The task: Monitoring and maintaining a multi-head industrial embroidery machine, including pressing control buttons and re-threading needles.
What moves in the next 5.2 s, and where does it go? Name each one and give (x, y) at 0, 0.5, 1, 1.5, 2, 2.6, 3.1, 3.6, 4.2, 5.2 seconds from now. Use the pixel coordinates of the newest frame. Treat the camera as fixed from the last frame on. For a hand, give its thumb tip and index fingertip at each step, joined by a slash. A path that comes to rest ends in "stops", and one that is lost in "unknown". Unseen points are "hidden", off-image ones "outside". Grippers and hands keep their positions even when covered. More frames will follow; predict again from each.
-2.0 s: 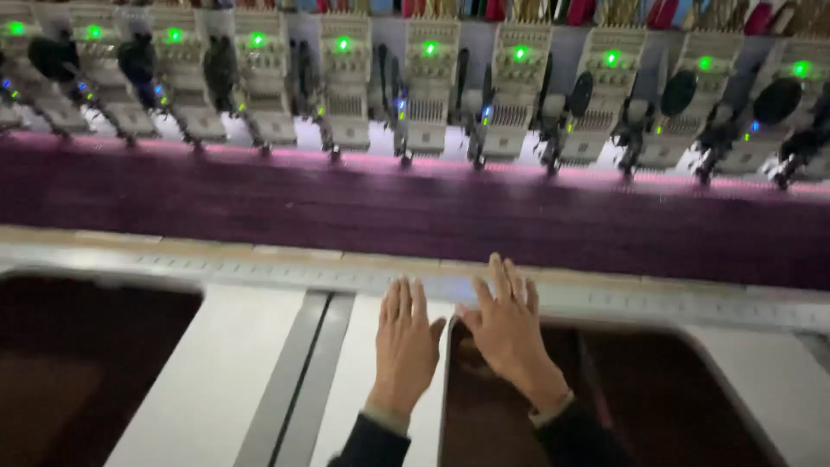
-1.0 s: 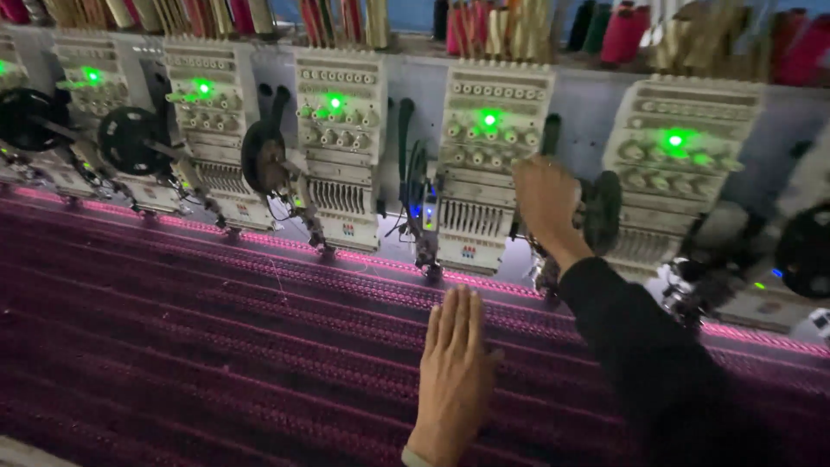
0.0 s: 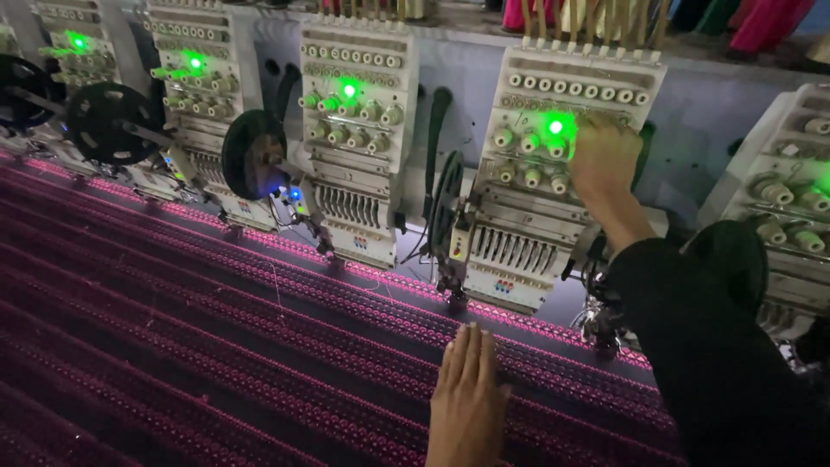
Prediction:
left hand: (512, 395)/(489, 334) (518, 418)/(508, 368) (517, 415)/(498, 359) (495, 427)/(475, 374) outside/(510, 443) outside/(511, 445) (492, 374)/(490, 352) (482, 308)/(492, 308) (484, 304)/(490, 308) (487, 324)/(490, 330)
right hand: (594, 153)/(583, 144) (592, 145)/(582, 157) (582, 147)/(577, 114) (520, 390)/(544, 364) outside/(568, 442) (521, 444)/(535, 417) (495, 372)/(510, 349) (512, 371)/(521, 356) (516, 375)/(527, 359) (479, 404)/(466, 407)

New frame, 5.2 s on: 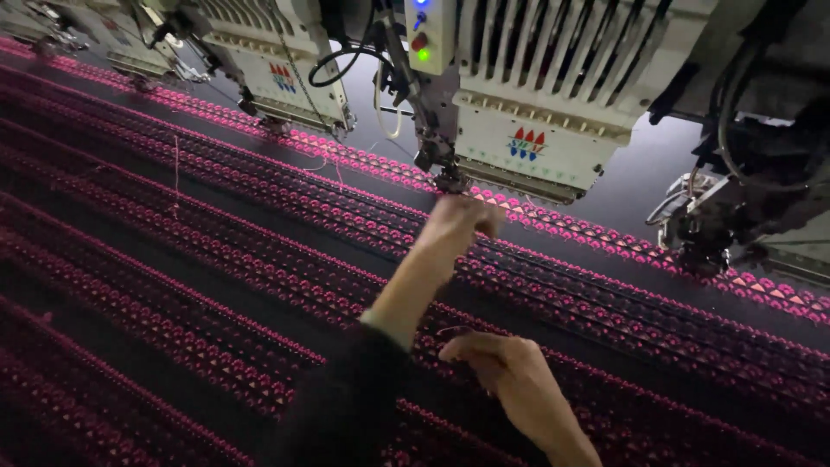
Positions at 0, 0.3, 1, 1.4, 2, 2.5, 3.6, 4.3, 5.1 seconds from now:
loose pink thread strands: (454, 332) (460, 326) (478, 333) (557, 402) (513, 331) (545, 336) (570, 361) (722, 358) (707, 368)
left hand: (492, 222)/(494, 231) (507, 177)/(510, 183) (489, 159)/(506, 146) (510, 308)/(514, 312) (491, 312)/(505, 315) (571, 208)/(575, 205) (561, 331)/(572, 339) (713, 429)/(698, 430) (681, 351)/(692, 361)
right hand: (465, 353)/(441, 358) (486, 333)/(458, 334) (482, 363)/(459, 382) (579, 394)/(550, 373) (552, 316)/(533, 302) (572, 324)/(549, 302) (613, 352)/(592, 329) (743, 259)/(760, 254) (717, 379)/(712, 369)

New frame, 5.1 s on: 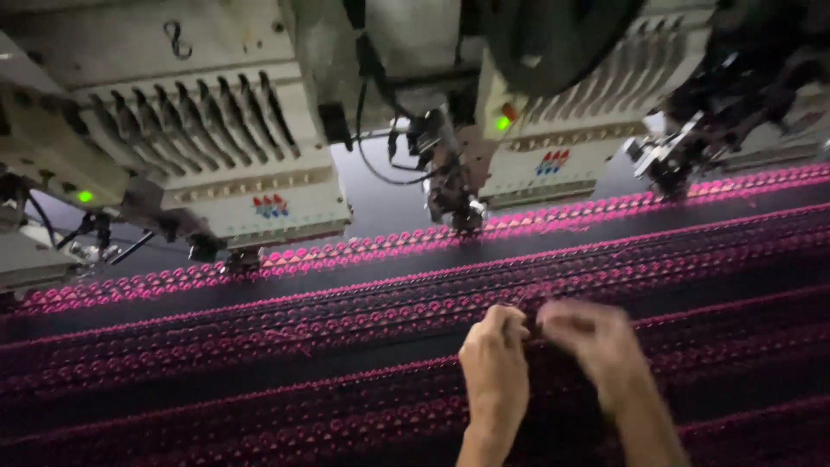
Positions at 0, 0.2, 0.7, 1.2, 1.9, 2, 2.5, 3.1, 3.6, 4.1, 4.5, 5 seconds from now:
loose pink thread strands: (532, 324) (541, 346) (533, 336) outside outside stops
left hand: (511, 321)/(522, 324) (525, 245)/(546, 278) (512, 200)/(524, 190) outside outside outside unknown
right hand: (544, 327)/(538, 320) (537, 392)/(524, 384) (526, 371)/(514, 359) (544, 368)/(546, 329) outside outside unknown

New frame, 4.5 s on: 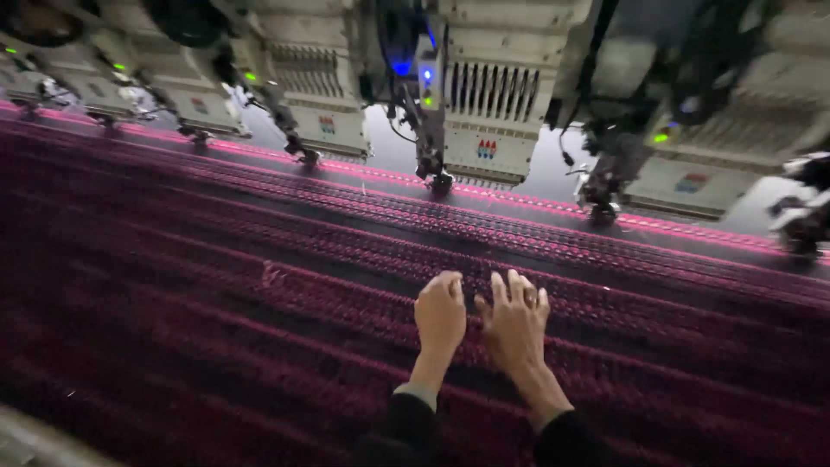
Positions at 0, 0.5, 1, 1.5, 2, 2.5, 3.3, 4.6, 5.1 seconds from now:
loose pink thread strands: hidden hidden hidden (459, 290) (441, 289) (410, 269) (511, 250) (512, 244) (490, 268)
left hand: (455, 281)/(460, 278) (460, 199)/(458, 200) (453, 192)/(456, 199) (461, 304)/(471, 293) (454, 179)/(451, 185) (406, 209)/(410, 218) (493, 204)/(496, 208) (493, 221)/(496, 223) (469, 253)/(473, 249)
right hand: (477, 300)/(494, 276) (478, 275)/(488, 262) (482, 282)/(489, 266) (470, 266)/(458, 257) (450, 291)/(435, 291) (421, 278)/(409, 278) (511, 255)/(502, 248) (523, 248)/(511, 237) (499, 273)/(479, 270)

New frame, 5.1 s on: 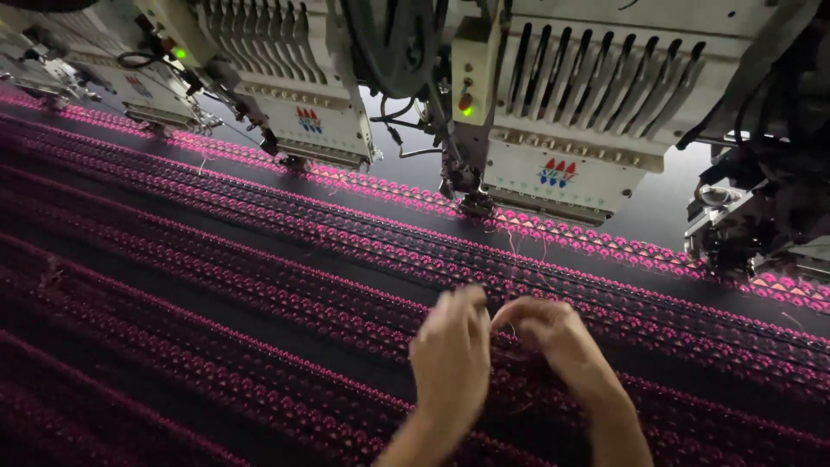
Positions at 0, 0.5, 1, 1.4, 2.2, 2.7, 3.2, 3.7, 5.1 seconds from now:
loose pink thread strands: (508, 332) (502, 356) (507, 371) (519, 356) hidden hidden hidden hidden (593, 274)
left hand: (478, 309)/(484, 302) (528, 192)/(535, 196) (522, 195)/(533, 191) (513, 193)/(524, 182) (623, 311)/(623, 333) (576, 214)/(580, 214) (573, 211)/(588, 229) (576, 241)/(579, 246) (569, 236)/(574, 236)
right hand: (522, 335)/(492, 330) (514, 369)/(487, 376) (497, 357)/(484, 368) (515, 366)/(519, 358) (642, 309)/(668, 276) (618, 288)/(622, 279) (628, 298)/(627, 288) (634, 286)/(631, 278) (612, 290)/(598, 275)

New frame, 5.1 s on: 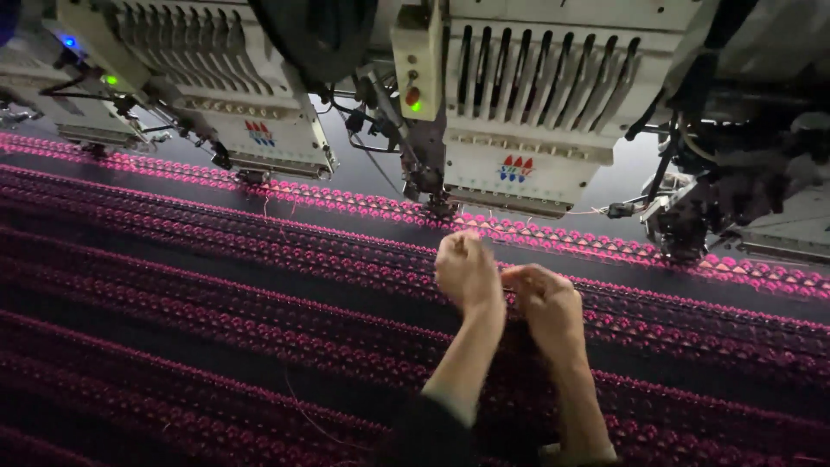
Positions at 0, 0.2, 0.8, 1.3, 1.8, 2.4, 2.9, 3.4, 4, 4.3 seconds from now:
loose pink thread strands: (503, 276) (494, 277) (459, 356) (489, 336) (466, 310) (475, 325) (482, 337) (476, 356) (462, 389) (589, 359)
left hand: (479, 241)/(485, 241) (484, 287)/(489, 298) (466, 267)/(483, 269) (467, 338)/(466, 342) (487, 192)/(492, 201) (469, 216)/(470, 220) (481, 223)/(480, 226) (476, 206)/(472, 216) (468, 223)/(476, 215) (587, 375)/(588, 353)
right hand: (519, 291)/(506, 277) (515, 281)/(501, 263) (463, 360)/(460, 377) (493, 303)/(472, 290) (481, 282)/(462, 274) (482, 305)/(467, 322) (479, 322)/(463, 323) (492, 332)/(485, 351) (468, 364)/(480, 392) (603, 369)/(582, 354)

